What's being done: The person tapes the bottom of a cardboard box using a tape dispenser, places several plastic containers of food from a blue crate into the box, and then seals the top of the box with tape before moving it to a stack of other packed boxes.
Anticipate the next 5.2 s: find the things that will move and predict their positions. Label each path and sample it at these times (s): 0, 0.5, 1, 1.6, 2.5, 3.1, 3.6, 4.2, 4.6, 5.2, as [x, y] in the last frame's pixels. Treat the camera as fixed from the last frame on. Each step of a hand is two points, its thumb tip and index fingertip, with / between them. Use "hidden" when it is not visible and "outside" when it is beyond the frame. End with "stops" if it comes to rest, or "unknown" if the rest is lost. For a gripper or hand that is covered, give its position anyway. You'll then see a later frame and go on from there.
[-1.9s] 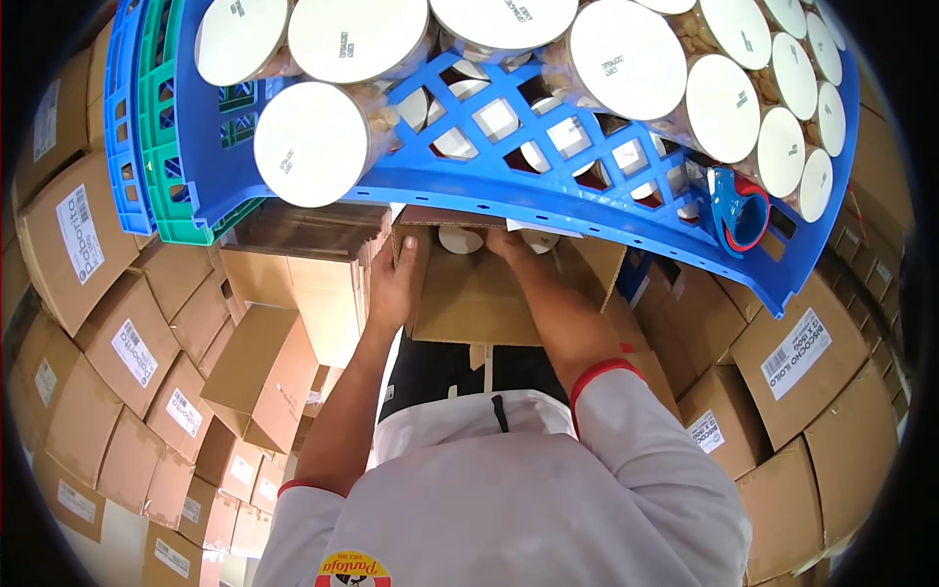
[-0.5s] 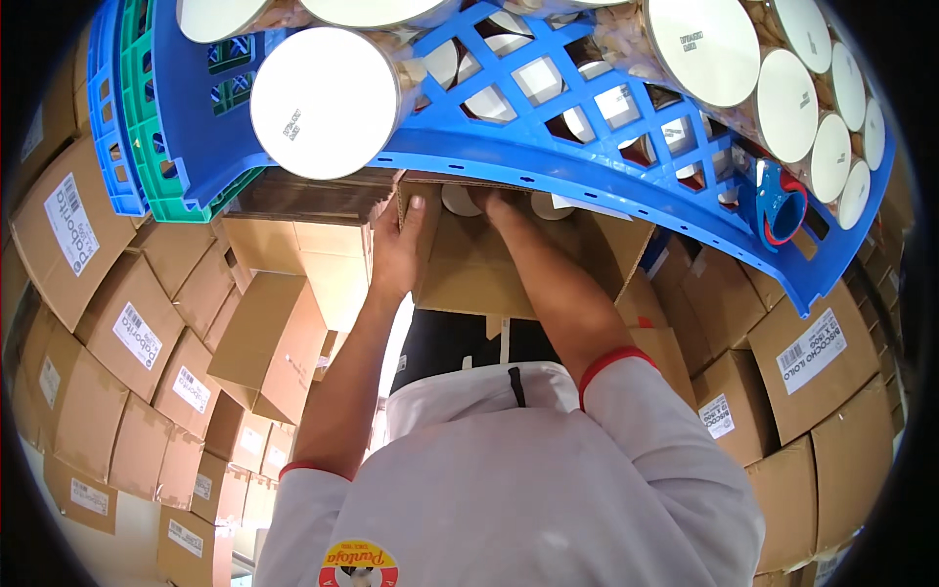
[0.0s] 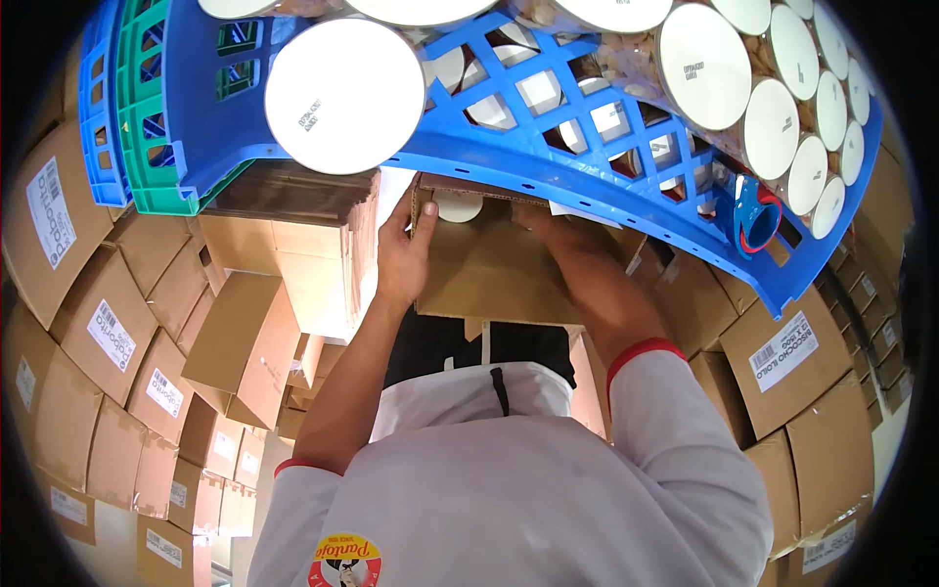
cardboard box: [506, 261] [597, 243] [514, 250] [514, 243] [518, 252] [519, 245] [513, 229] [528, 241] [524, 242] [522, 261]
white-lidded biscuit jar: [346, 95] [346, 95] [432, 107] [518, 194] hidden hidden hidden hidden hidden hidden
white-lidded biscuit jar: [425, 7] [425, 7] [425, 7] [425, 7] [425, 7] [445, 59] [482, 371] hidden hidden hidden
left hand: [432, 205]/[421, 184] [441, 217]/[425, 189] [448, 198]/[431, 168] [455, 196]/[436, 168] [456, 199]/[436, 167] [454, 200]/[433, 169] [456, 200]/[435, 170] [452, 200]/[432, 168] [456, 201]/[436, 169] [453, 207]/[422, 169]
right hand: [493, 194]/[505, 181] [353, 285]/[291, 237] [431, 145]/[361, 49] [525, 222]/[510, 209] [510, 232]/[513, 212] [397, 100]/[392, 18] [531, 397]/[470, 352] [500, 216]/[502, 176] [490, 176]/[505, 155] [504, 188]/[514, 169]

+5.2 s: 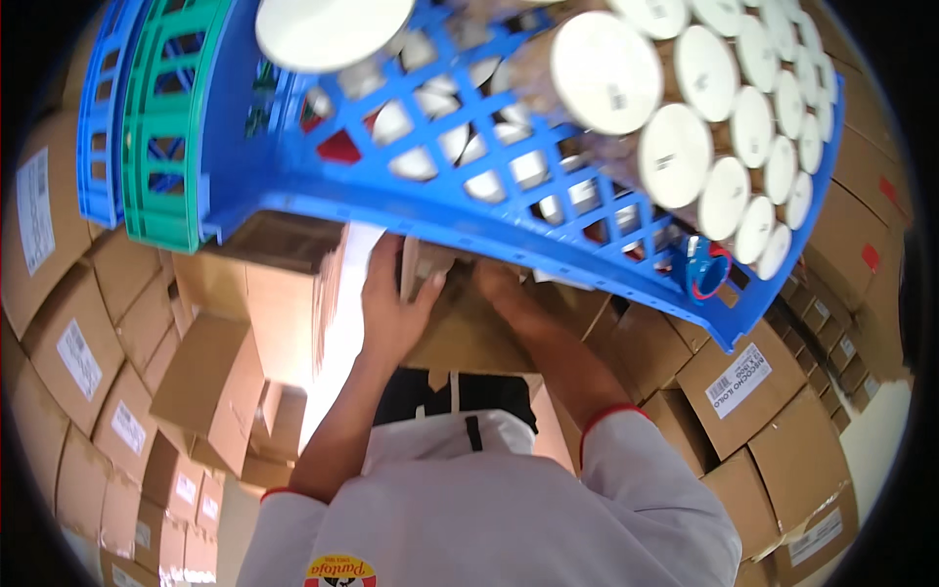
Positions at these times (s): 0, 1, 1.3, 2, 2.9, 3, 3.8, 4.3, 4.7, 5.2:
white-lidded biscuit jar: [335, 25] [293, 157] [296, 114] [385, 237] [430, 289] stops
white-lidded biscuit jar: hidden [450, 74] [438, 98] [506, 317] hidden hidden hidden hidden hidden hidden
white-lidded biscuit jar: hidden [319, 13] [348, 18] [352, 13] [353, 7] [351, 8] [456, 361] hidden hidden hidden
white-lidded biscuit jar: [599, 73] [551, 187] [607, 229] [607, 229] [607, 229] [607, 229] [607, 229] [607, 229] [586, 224] [516, 387]
white-lidded biscuit jar: [660, 154] [660, 154] [660, 154] [660, 154] [660, 154] [660, 154] [579, 360] [521, 292] hidden hidden
white-lidded biscuit jar: hidden [615, 66] [630, 49] stops
left hand: [431, 267]/[402, 230] [469, 144]/[456, 37] [414, 159]/[361, 1] [389, 304]/[330, 216] [377, 76]/outside [382, 84]/outside [473, 384]/[370, 307] [512, 271]/[483, 244] [519, 300]/[506, 260] [400, 281]/[382, 259]
right hand: [468, 245]/[477, 226] [503, 200]/[537, 88] [419, 155]/[425, 24] [508, 322]/[531, 284] [480, 312]/[504, 264] [507, 313]/[541, 267] [570, 392]/[598, 334] [503, 325]/[526, 275] [518, 258]/[562, 169] [504, 400]/[508, 348]

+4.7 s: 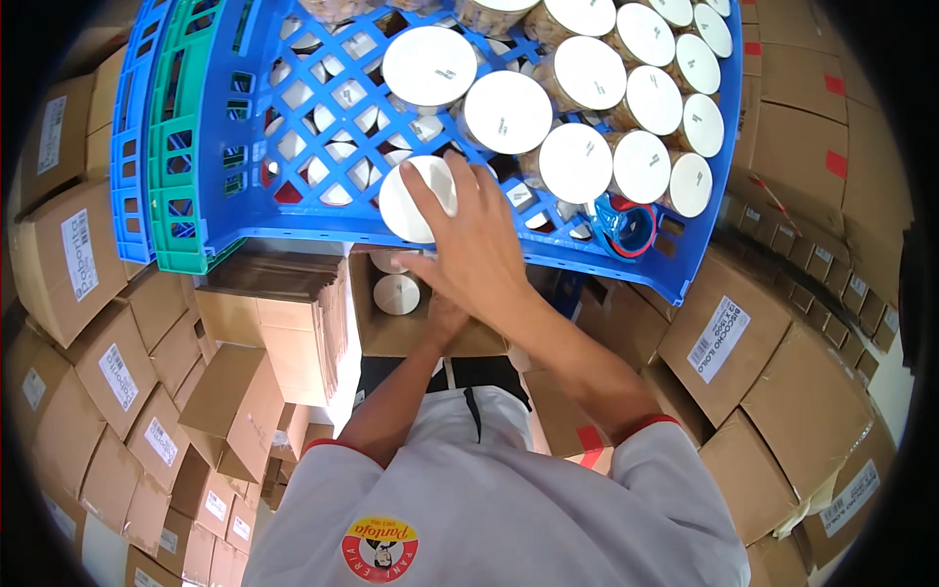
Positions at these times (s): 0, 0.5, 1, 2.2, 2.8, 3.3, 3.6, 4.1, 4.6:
cardboard box: [425, 308] [437, 298] [435, 307] [446, 298] [436, 269] [452, 284] [438, 275] [435, 273] [436, 291]
white-lidded biscuit jar: [418, 200] [431, 346] [438, 274] hidden hidden hidden hidden hidden hidden
left hand: [482, 299]/[467, 266] [373, 290]/[359, 274] [373, 292]/[364, 271] [440, 378]/[451, 326] [450, 289]/[435, 275] [457, 291]/[465, 251] [447, 309]/[457, 274] [443, 301]/[451, 267] [420, 332]/[444, 306]
right hand: [419, 244]/[417, 170] [450, 375]/[432, 320] [442, 299]/[435, 252] [482, 284]/[508, 252] [485, 273]/[498, 253] [467, 286]/[496, 269] [465, 284]/[495, 267] [603, 246]/[654, 240] [610, 238]/[648, 222]

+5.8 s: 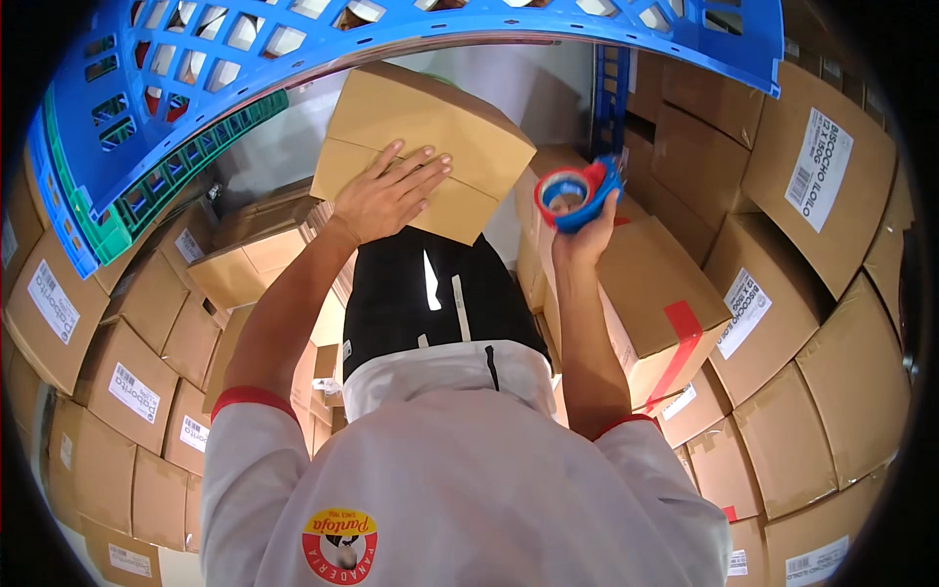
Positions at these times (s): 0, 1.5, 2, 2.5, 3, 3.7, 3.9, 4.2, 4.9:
blue tape dispenser with red tape: [577, 195] [502, 206] [478, 192] [416, 148] [404, 144] [403, 146] [375, 156] [444, 182] [504, 200]
left hand: [425, 201]/[448, 168] [437, 193]/[446, 186] [389, 164]/[399, 158] [329, 117]/[339, 116] [338, 114]/[328, 113] [354, 138]/[358, 79] [338, 179]/[367, 95] [330, 176]/[362, 92] [450, 228]/[472, 206]
right hand: [617, 185]/[595, 168] [474, 225]/[489, 177] [445, 212]/[464, 164] [375, 160]/[413, 138] [365, 156]/[402, 137] [364, 161]/[398, 130] [362, 166]/[390, 138] [441, 195]/[461, 169] [504, 216]/[529, 207]

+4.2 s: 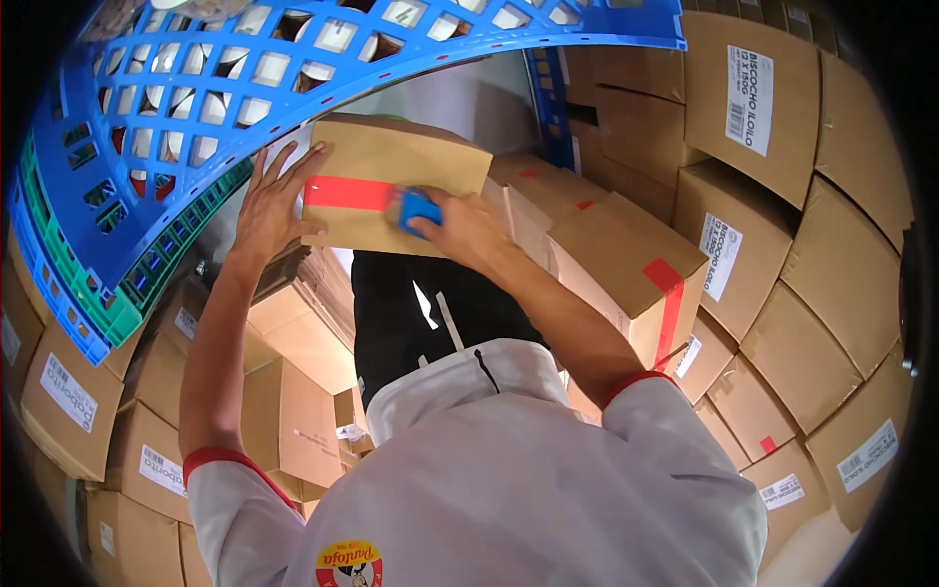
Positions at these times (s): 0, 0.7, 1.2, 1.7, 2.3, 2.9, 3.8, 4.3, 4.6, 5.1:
cardboard box: [396, 183] [395, 183] [368, 179] [396, 177] [418, 244] [559, 457] [582, 462] [582, 462] hidden hidden
blue tape dispenser with red tape: [417, 211] [482, 215] [468, 236] [489, 220] [494, 271] [548, 471] [623, 453] [614, 409] [671, 299] [695, 254]
left hand: [314, 227]/[327, 145] [432, 250]/[447, 226] [449, 238]/[436, 220] [280, 155]/[270, 147] [326, 196]/[328, 182] [552, 452]/[549, 430] [303, 321]/[293, 312] [332, 374]/[328, 367] [319, 374]/[314, 367] [278, 290]/[276, 282]
right hand: [417, 221]/[430, 195] [478, 228]/[498, 215] [459, 246]/[479, 229] [425, 212]/[435, 190] [436, 238]/[455, 228] [531, 459]/[531, 454] [596, 441]/[614, 438] [571, 374]/[567, 365] [593, 298]/[613, 272] [628, 251]/[652, 239]

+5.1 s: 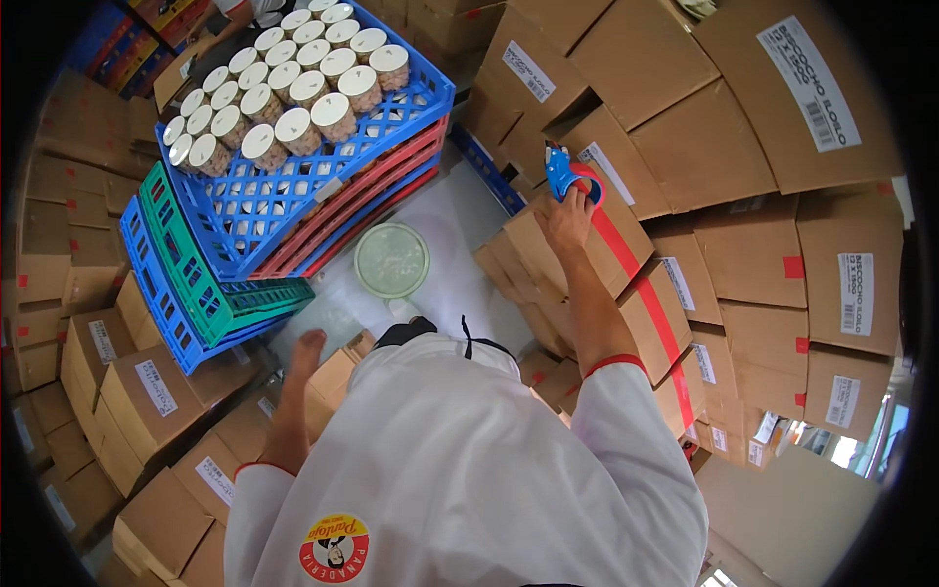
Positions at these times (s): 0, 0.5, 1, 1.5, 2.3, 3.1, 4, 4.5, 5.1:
cardboard box: hidden hidden hidden hidden [347, 495] [346, 485] [346, 250] [354, 240] [345, 220]
blue tape dispenser with red tape: [569, 176] [572, 166] [596, 190] [621, 218] stops
white-lidded biscuit jar: [333, 117] [333, 117] [333, 117] [333, 117] [333, 117] [333, 117] [333, 117] [333, 117] [345, 134]
white-lidded biscuit jar: [359, 90] [359, 90] [359, 90] [359, 90] [359, 90] [359, 90] [359, 90] [359, 90] [381, 103]
left hand: [324, 334]/[324, 334] [326, 362]/[327, 363] [353, 302]/[354, 301] [381, 361]/[384, 362] [405, 367]/[401, 367] [365, 476]/[350, 479] [407, 276]/[408, 250] [354, 277]/[349, 254] [311, 167]/[291, 138]
right hand: [538, 215]/[551, 197] [540, 209]/[555, 184] [568, 212]/[585, 179] [536, 230]/[537, 212] [519, 227]/[505, 192] [444, 249]/[415, 225] [405, 222]/[401, 198] [386, 177]/[382, 164] [350, 158]/[339, 120]

